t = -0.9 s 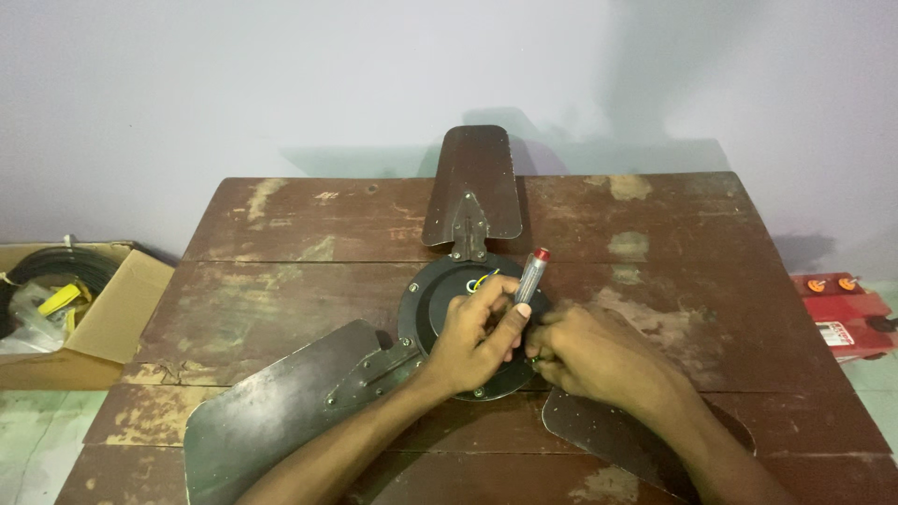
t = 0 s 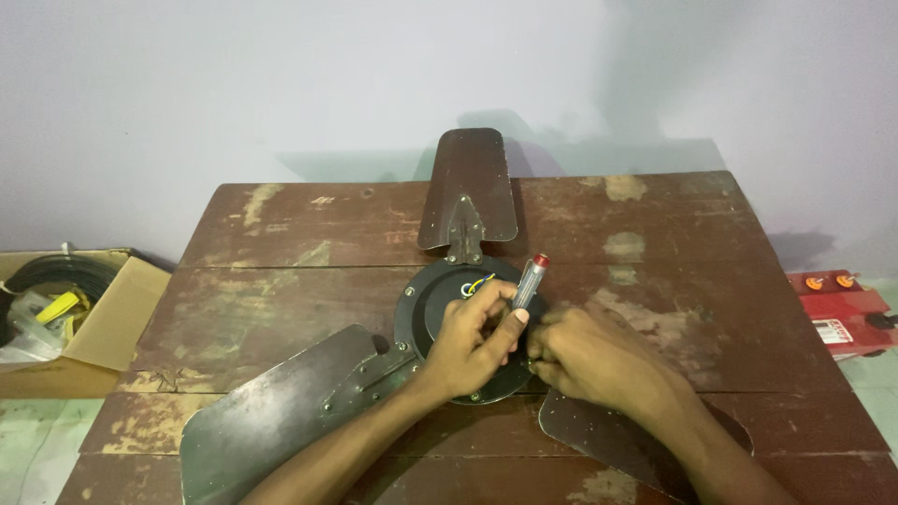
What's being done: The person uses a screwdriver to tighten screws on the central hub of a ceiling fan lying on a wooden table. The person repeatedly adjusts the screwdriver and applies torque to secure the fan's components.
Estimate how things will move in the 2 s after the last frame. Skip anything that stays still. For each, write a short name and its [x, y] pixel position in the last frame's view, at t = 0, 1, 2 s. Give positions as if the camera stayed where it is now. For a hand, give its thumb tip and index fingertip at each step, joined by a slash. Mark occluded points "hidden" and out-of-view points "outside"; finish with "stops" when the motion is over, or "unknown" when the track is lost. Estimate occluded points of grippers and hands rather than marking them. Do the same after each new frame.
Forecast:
right hand: [539, 373]/[542, 363] [545, 376]/[559, 372] [540, 406]/[531, 392]

